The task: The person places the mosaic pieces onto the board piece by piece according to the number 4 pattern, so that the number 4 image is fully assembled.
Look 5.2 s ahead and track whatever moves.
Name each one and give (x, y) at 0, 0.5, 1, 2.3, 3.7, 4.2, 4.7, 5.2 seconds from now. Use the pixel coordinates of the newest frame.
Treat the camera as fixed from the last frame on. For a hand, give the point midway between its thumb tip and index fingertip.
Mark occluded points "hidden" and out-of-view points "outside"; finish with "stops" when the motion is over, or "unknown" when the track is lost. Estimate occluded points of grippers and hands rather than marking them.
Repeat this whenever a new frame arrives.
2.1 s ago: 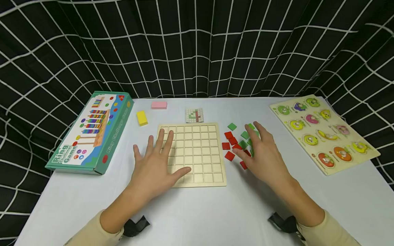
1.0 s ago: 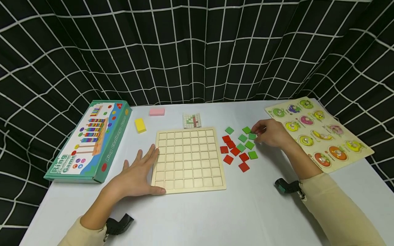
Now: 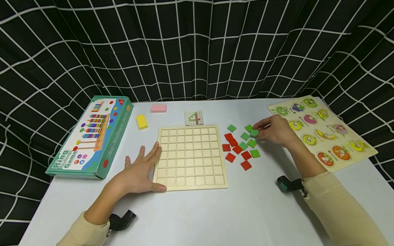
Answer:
green square mosaic tile: (254, 133) (241, 130) (225, 129) (198, 131) stops
right hand: (259, 133) (247, 130) (231, 129) (204, 130) (202, 133) (205, 126) (221, 121) (234, 123)

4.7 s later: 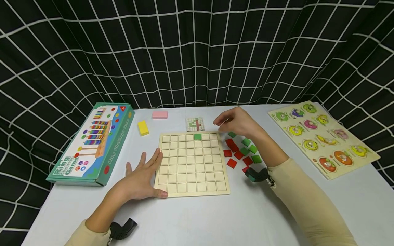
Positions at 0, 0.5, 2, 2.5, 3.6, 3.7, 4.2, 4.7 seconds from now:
green square mosaic tile: (232, 134) (232, 134) (233, 134) (233, 133) (208, 137) (206, 138) (194, 142) (191, 143)
right hand: (221, 126) (234, 128) (237, 135) (238, 133) (212, 137) (209, 138) (199, 143) (195, 144)

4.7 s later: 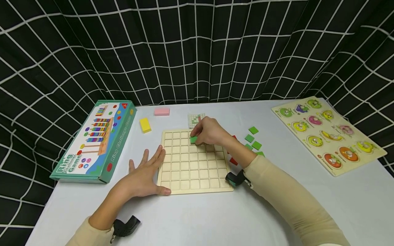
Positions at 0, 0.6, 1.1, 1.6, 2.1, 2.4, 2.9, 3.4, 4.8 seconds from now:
right hand: (198, 141) (197, 142) (197, 142) (198, 141) (209, 132) (223, 129) (244, 131) (254, 133) (256, 131)

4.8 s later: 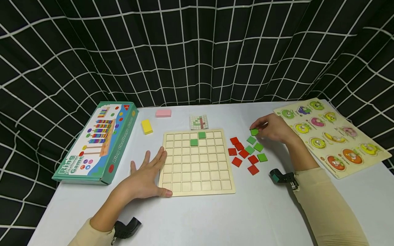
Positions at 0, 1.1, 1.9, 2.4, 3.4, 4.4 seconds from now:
bright green square mosaic tile: (254, 132) (241, 131) (213, 135) (200, 143) (186, 149) (185, 150)
right hand: (258, 132) (245, 131) (217, 136) (204, 144) (191, 151) (191, 152)

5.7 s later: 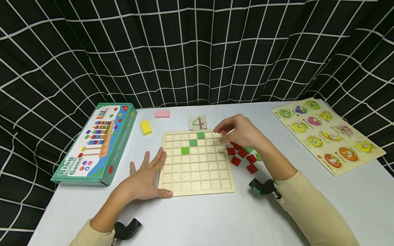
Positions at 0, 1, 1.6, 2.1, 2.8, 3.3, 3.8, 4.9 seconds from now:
bright green square mosaic tile: (257, 146) (257, 146) (257, 146) (258, 146) (257, 145) (255, 140) (251, 140) (216, 141)
right hand: (221, 137) (259, 142) (260, 147) (260, 147) (260, 147) (259, 141) (253, 140) (220, 142)

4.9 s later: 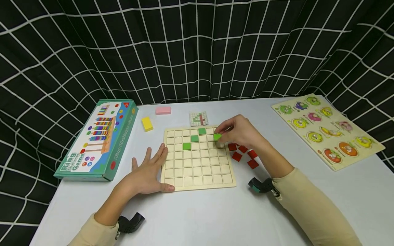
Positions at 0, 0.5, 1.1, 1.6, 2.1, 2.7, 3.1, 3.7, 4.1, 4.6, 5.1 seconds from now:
bright green square mosaic tile: (217, 137) (199, 145) (185, 150) (180, 153) stops
right hand: (221, 138) (203, 146) (189, 153) (185, 155) (184, 156) (184, 156) (185, 154) (202, 141) (216, 133) (234, 127) (245, 129)

